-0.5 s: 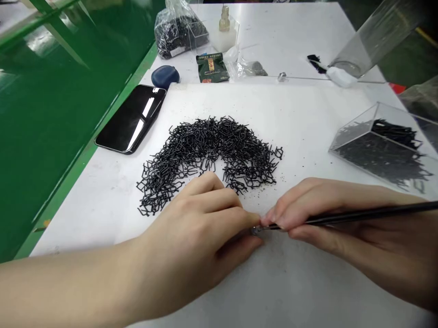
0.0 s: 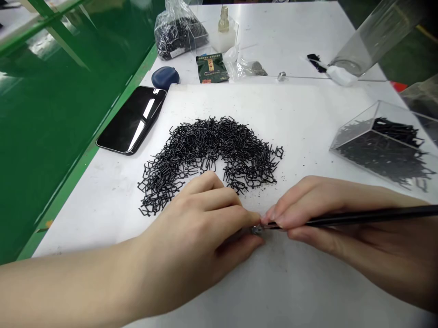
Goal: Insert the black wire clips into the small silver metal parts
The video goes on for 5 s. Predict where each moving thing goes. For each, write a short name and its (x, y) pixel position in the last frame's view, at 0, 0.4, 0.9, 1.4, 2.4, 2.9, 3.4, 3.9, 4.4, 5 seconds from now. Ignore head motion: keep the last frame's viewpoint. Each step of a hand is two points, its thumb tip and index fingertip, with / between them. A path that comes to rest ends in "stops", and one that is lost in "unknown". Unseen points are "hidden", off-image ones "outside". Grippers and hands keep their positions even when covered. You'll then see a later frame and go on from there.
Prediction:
black tweezers: (356, 218) (355, 217) (357, 215) (350, 212) (365, 261) (374, 291) stops
small silver metal part: (255, 231) (256, 230) (256, 230) (256, 229) (259, 241) (259, 240) (260, 242) (259, 238) (259, 239) (257, 223)
black wire clip: hidden hidden hidden hidden hidden hidden hidden (251, 140) (258, 129) (313, 185)
left hand: (260, 233)/(256, 233) (260, 234)/(257, 234) (259, 232)/(254, 233) (259, 231)/(252, 232) (264, 249)/(263, 243) (264, 252)/(261, 239) (261, 250)/(260, 246) (261, 247)/(261, 244) (261, 246)/(263, 242) (269, 252)/(273, 229)
right hand: (283, 234)/(281, 234) (286, 233)/(282, 231) (276, 248)/(259, 214) (288, 235)/(283, 229) unknown

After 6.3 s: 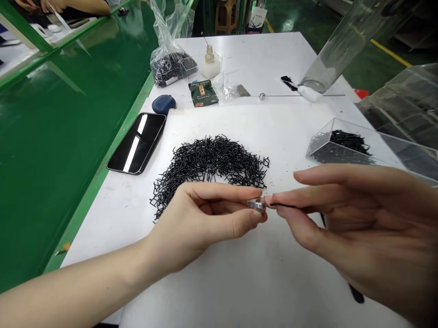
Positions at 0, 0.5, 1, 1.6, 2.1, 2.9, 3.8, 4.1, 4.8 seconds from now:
small silver metal part: (257, 206) (259, 205) (259, 206) (260, 211) (260, 216) (258, 209) (260, 231) (255, 239) (256, 238)
black wire clip: (275, 205) (274, 206) (273, 206) (277, 213) (278, 216) (278, 212) (296, 177) (293, 185) (293, 188)
left hand: (268, 217)/(264, 196) (270, 219)/(266, 196) (268, 219)/(263, 195) (273, 228)/(264, 206) (276, 235)/(264, 208) (271, 226)/(265, 202) (270, 240)/(257, 237) (255, 244)/(253, 258) (263, 255)/(312, 200)
right hand: (276, 209)/(292, 183) (278, 211)/(295, 177) (277, 203)/(288, 175) (281, 208)/(284, 199) (278, 214)/(285, 215) (278, 212)/(288, 211) (293, 177)/(320, 151) (290, 184)/(311, 158) (288, 190)/(310, 159)

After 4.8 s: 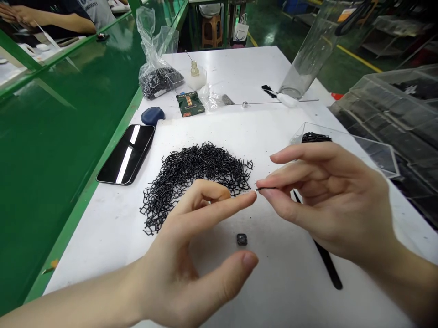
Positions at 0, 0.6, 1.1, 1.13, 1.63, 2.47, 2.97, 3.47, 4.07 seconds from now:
black tweezers: (320, 244) (320, 244) (320, 244) (320, 244) (320, 244) (320, 244) (330, 242) hidden (285, 170)
black wire clip: (266, 189) (265, 190) (266, 191) (266, 191) (271, 191) (329, 119) hidden hidden hidden
left hand: (244, 252)/(275, 198) (232, 245)/(266, 195) (236, 247)/(269, 195) (236, 245)/(270, 195) (219, 220)/(254, 197) (231, 242)/(268, 245) (240, 234)/(252, 235) (239, 237)/(247, 240) (242, 239)/(247, 243)
right hand: (265, 190)/(274, 163) (262, 192)/(274, 162) (262, 193)/(273, 162) (261, 194)/(272, 162) (263, 199)/(279, 173) (336, 121)/(338, 121) (298, 214)/(293, 196) (299, 147)/(267, 165) (263, 196)/(258, 191)

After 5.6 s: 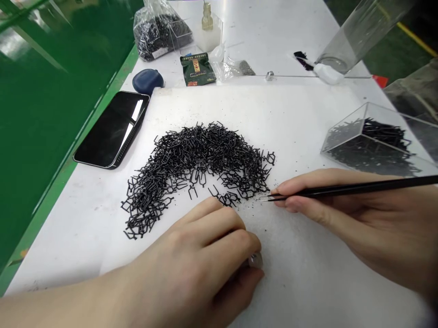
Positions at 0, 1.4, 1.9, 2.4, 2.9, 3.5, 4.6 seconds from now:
black tweezers: (357, 189) (355, 241) (345, 239) (339, 233) (359, 204) (355, 201) (354, 210)
small silver metal part: (255, 261) (253, 246) (254, 247) (253, 246) (253, 247) (252, 247) (252, 243)
left hand: (256, 258)/(257, 265) (253, 245)/(251, 246) (255, 251)/(251, 251) (255, 250)/(250, 249) (251, 249)/(248, 250) (253, 246)/(253, 249) (252, 244)/(252, 246)
right hand: (282, 199)/(279, 195) (280, 253)/(276, 257) (285, 253)/(280, 255) (287, 251)/(280, 252) (293, 203)/(293, 201) (280, 203)/(280, 199) (293, 220)/(290, 214)

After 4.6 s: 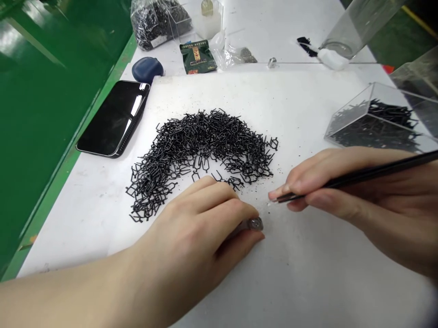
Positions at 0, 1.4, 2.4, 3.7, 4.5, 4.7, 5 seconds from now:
black tweezers: (359, 177) (342, 206) (338, 205) (336, 206) (338, 206) (337, 206) (334, 207)
right hand: (295, 199)/(293, 192) (291, 230)/(283, 228) (305, 226)/(288, 225) (297, 224)/(286, 228) (293, 227)/(279, 224) (298, 228)/(287, 227) (296, 233)/(282, 227)

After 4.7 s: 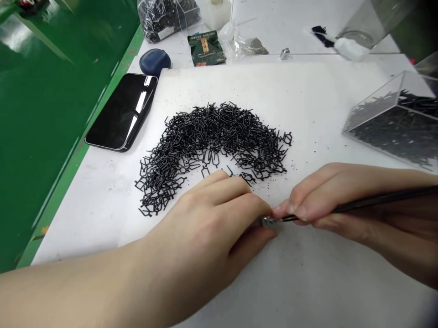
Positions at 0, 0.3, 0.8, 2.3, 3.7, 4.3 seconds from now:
black tweezers: (363, 203) (360, 205) (359, 205) (364, 205) hidden (367, 227)
small silver metal part: (267, 220) (268, 221) (268, 222) (267, 221) (263, 219) (260, 215)
left hand: (267, 227)/(265, 226) (268, 222)/(264, 223) (270, 223)/(267, 225) (269, 226)/(265, 224) (261, 220)/(264, 219) (258, 219)/(261, 214)
right hand: (315, 226)/(305, 224) (313, 231)/(300, 225) (313, 221)/(300, 216) (311, 222)/(299, 223) unknown

